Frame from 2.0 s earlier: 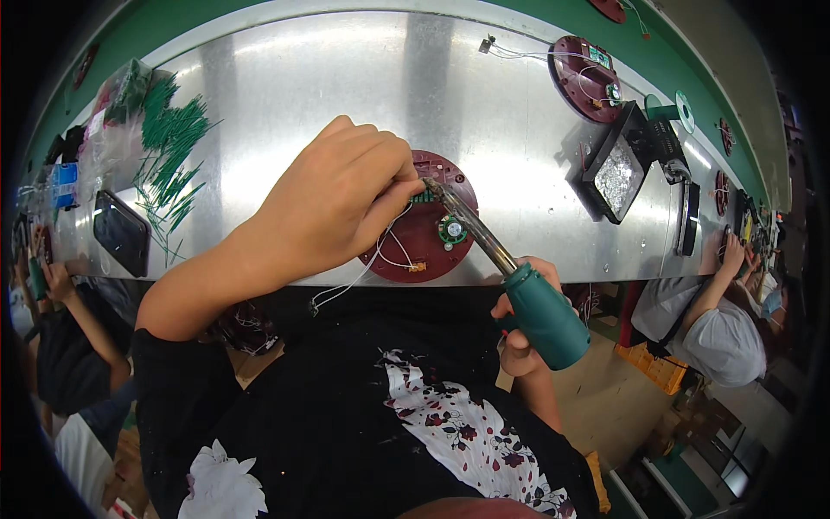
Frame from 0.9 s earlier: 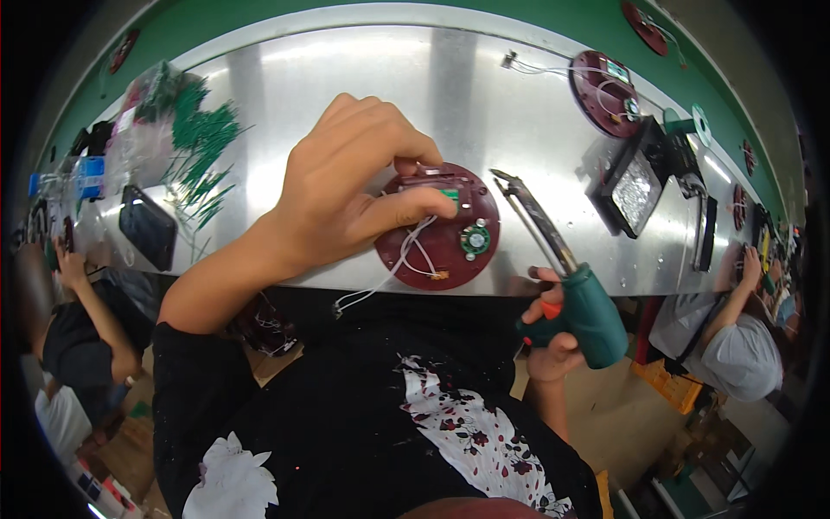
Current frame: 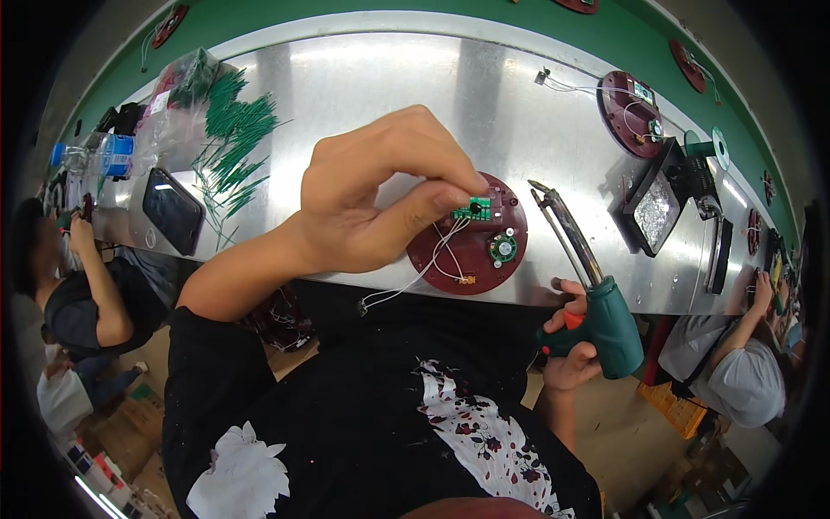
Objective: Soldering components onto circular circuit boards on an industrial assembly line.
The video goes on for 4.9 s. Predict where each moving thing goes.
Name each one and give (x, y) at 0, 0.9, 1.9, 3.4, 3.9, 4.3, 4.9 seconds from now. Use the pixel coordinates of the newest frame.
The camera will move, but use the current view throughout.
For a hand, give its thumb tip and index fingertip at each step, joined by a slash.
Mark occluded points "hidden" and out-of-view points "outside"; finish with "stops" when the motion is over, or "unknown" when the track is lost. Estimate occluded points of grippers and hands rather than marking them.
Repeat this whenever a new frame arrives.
green soldering gun: (608, 318) (609, 316) (609, 315) (607, 313) (609, 313) (610, 321) (649, 377)
left hand: (472, 205)/(467, 179) (448, 242)/(465, 213) (441, 279)/(478, 207) (374, 179)/(379, 187) (362, 148)/(372, 173) (375, 131)/(377, 151) (685, 74)/(680, 62)
right hand: (586, 354)/(575, 297) (587, 351)/(578, 295) (590, 351)/(577, 296) (587, 349)/(577, 293) (587, 347)/(575, 294) (592, 354)/(564, 303) (635, 404)/(621, 354)

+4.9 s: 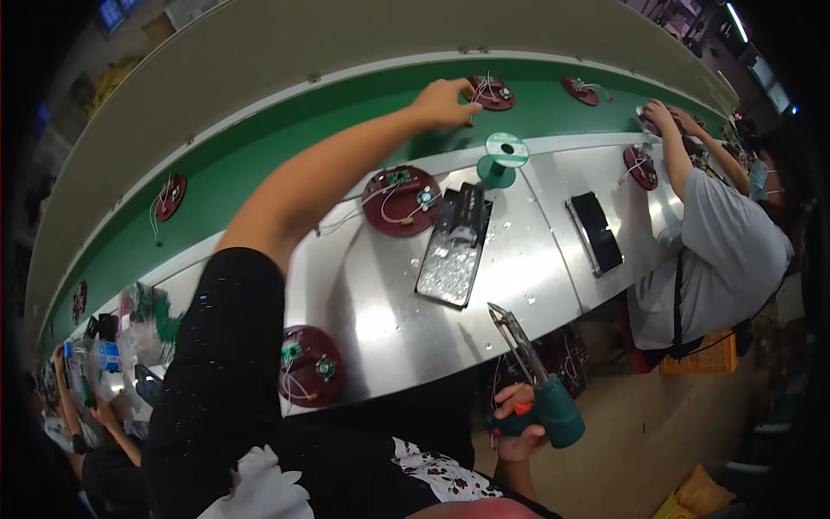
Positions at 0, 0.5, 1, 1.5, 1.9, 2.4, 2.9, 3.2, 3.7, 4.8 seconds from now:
green soldering gun: (552, 402) (572, 387) (521, 401) (487, 389) (423, 407) (406, 410) (402, 410) (418, 405) (412, 400) (420, 392)
maroon round circuit board plate: (492, 92) (452, 103) (278, 215) (247, 303) stops
left hand: (471, 105)/(465, 97) (454, 64)/(453, 65) (229, 228)/(232, 225) (225, 365)/(232, 366) (338, 427)/(324, 455) (348, 439)/(337, 445) (359, 438)/(338, 440) (361, 436)/(336, 439) (347, 434)/(338, 436) (365, 412)/(339, 433)
right hand: (538, 436)/(515, 396) (562, 416)/(533, 386) (514, 437)/(483, 388) (447, 408)/(452, 364) (374, 430)/(391, 407) (369, 438)/(375, 430) (363, 441)/(369, 434) (376, 432)/(378, 431) (367, 434)/(370, 428) (386, 408)/(386, 410)

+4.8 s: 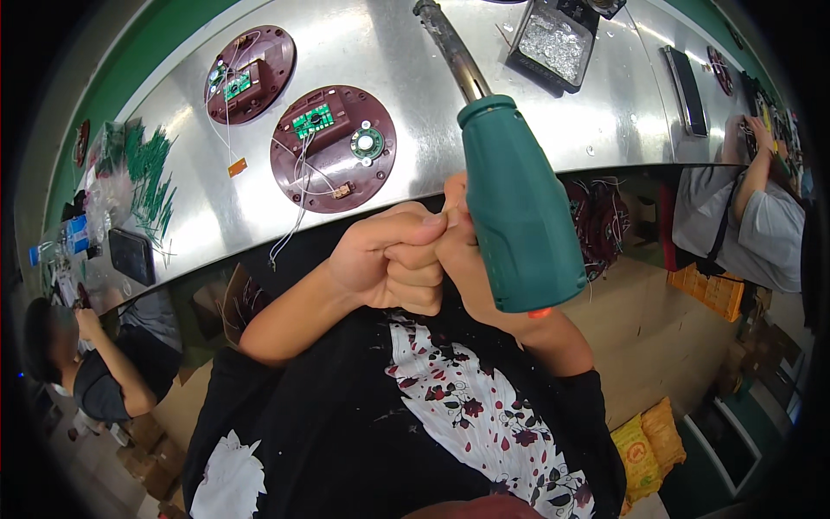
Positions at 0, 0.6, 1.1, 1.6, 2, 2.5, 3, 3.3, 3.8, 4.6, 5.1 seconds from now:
green soldering gun: (514, 188) (576, 192) (557, 197) (560, 209) (562, 204) (559, 201) (556, 207) (559, 195) (579, 189) (628, 227) (659, 237)
left hand: (434, 209)/(379, 250) (383, 236)/(368, 267) (398, 232)/(371, 281) (407, 228)/(371, 288) (398, 234)/(367, 291) (383, 227)/(370, 287) (376, 224)/(368, 291) (375, 222)/(367, 287) (314, 345)/(318, 361) outside unknown
right hand: (455, 210)/(460, 211) (480, 222)/(499, 212) (461, 227)/(467, 205) (467, 233)/(461, 218) (465, 234)/(457, 225) (464, 231)/(456, 222) (464, 236)/(456, 227) (465, 227)/(457, 219) (494, 208)/(494, 198) (582, 224)/(586, 221) (607, 224)/(618, 217)

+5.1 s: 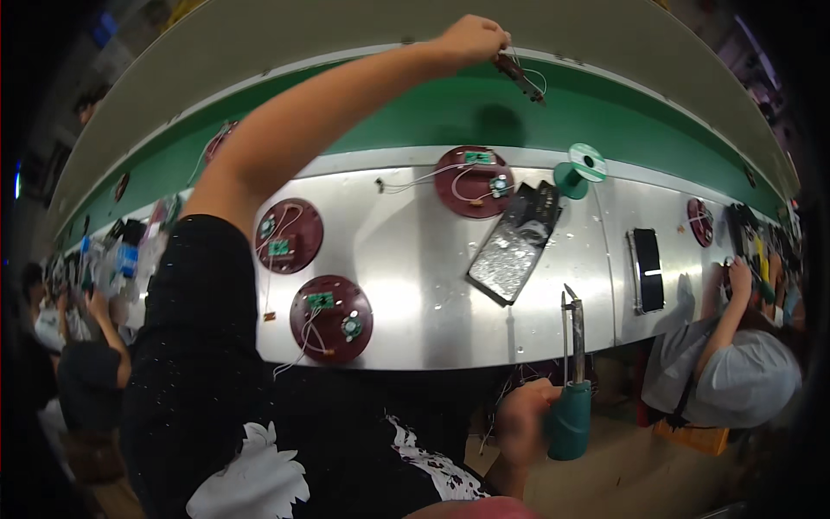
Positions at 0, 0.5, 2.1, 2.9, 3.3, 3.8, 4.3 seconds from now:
green soldering gun: (571, 413) (541, 393) hidden (491, 362) (495, 350) (491, 340) (480, 340)
maroon round circuit board plate: (519, 75) (388, 188) (379, 175) stops
left hand: (507, 40)/(500, 52) (346, 139)/(347, 144) (261, 297)/(252, 254) (313, 306)/(305, 296) (316, 303)/(313, 295) (319, 297)/(317, 288) (307, 271)/(303, 258)
right hand: (522, 403)/(536, 397) (489, 387)/(501, 380) (502, 341)/(470, 332) (473, 387)/(468, 349) (473, 374)/(466, 340) (471, 363)/(464, 334) (462, 370)/(457, 333)

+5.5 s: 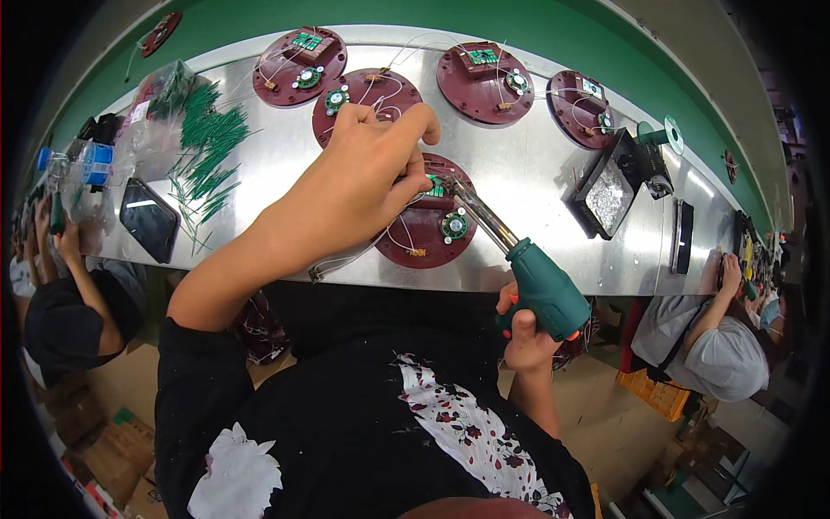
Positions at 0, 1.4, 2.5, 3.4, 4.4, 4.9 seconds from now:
green soldering gun: (542, 282) (594, 257) (583, 249) (572, 295) (618, 281) (610, 274)
maroon round circuit board plate: (424, 211) (440, 231) (439, 242) (435, 258) stops
left hand: (419, 178)/(431, 147) (426, 220)/(435, 200) (454, 214)/(447, 206) (442, 231)/(425, 233) (440, 236)/(423, 235) (438, 230)/(423, 226)
right hand: (513, 312)/(513, 282) (596, 292)/(554, 248) (593, 285)/(537, 247) (564, 338)/(537, 286) (616, 322)/(573, 271) (610, 311)/(569, 264)

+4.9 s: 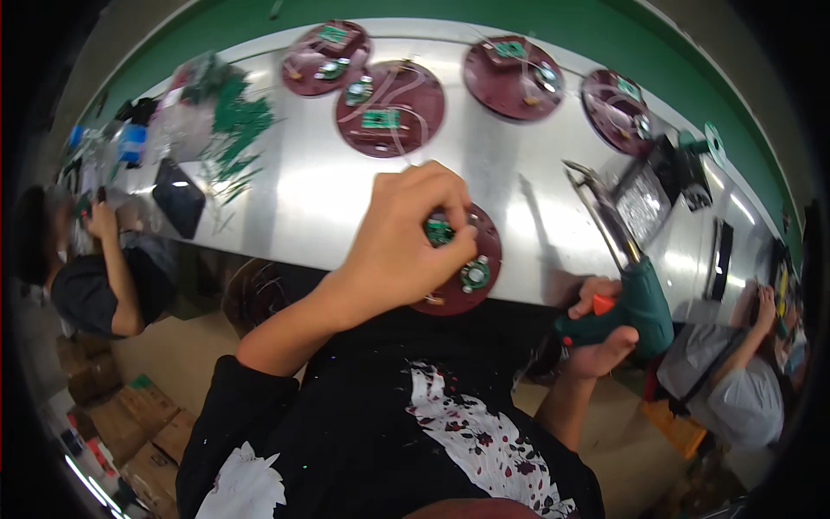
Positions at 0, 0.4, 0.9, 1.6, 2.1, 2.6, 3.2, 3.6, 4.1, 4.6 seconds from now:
green soldering gun: (645, 301) (651, 273) (652, 291) (649, 295) (653, 299) (659, 297) (656, 295) (654, 300) (658, 307) (628, 280)
maroon round circuit board plate: (451, 259) (446, 280) (431, 131) outside stops
maroon round circuit board plate: (390, 108) (390, 108) (390, 108) (390, 108) (390, 108) (390, 108) (381, 125) (459, 23) (544, 78) (502, 64)
maroon round circuit board plate: outside outside outside outside (431, 49) (500, 231) stops
left hand: (468, 235)/(452, 229) (481, 303)/(479, 256) (456, 204)/(460, 98) outside (429, 126)/(423, 18) (498, 265)/(490, 165) (392, 159)/(383, 117) (467, 51)/(440, 35) (511, 134)/(546, 116) (426, 249)/(427, 185)
right hand: (639, 341)/(604, 287) (646, 323)/(609, 298) (646, 318)/(619, 278) (646, 322)/(617, 281) (646, 329)/(620, 284) (656, 326)/(626, 281) (653, 324)/(623, 280) (652, 329)/(622, 284) (652, 335)/(625, 285) (630, 319)/(593, 268)

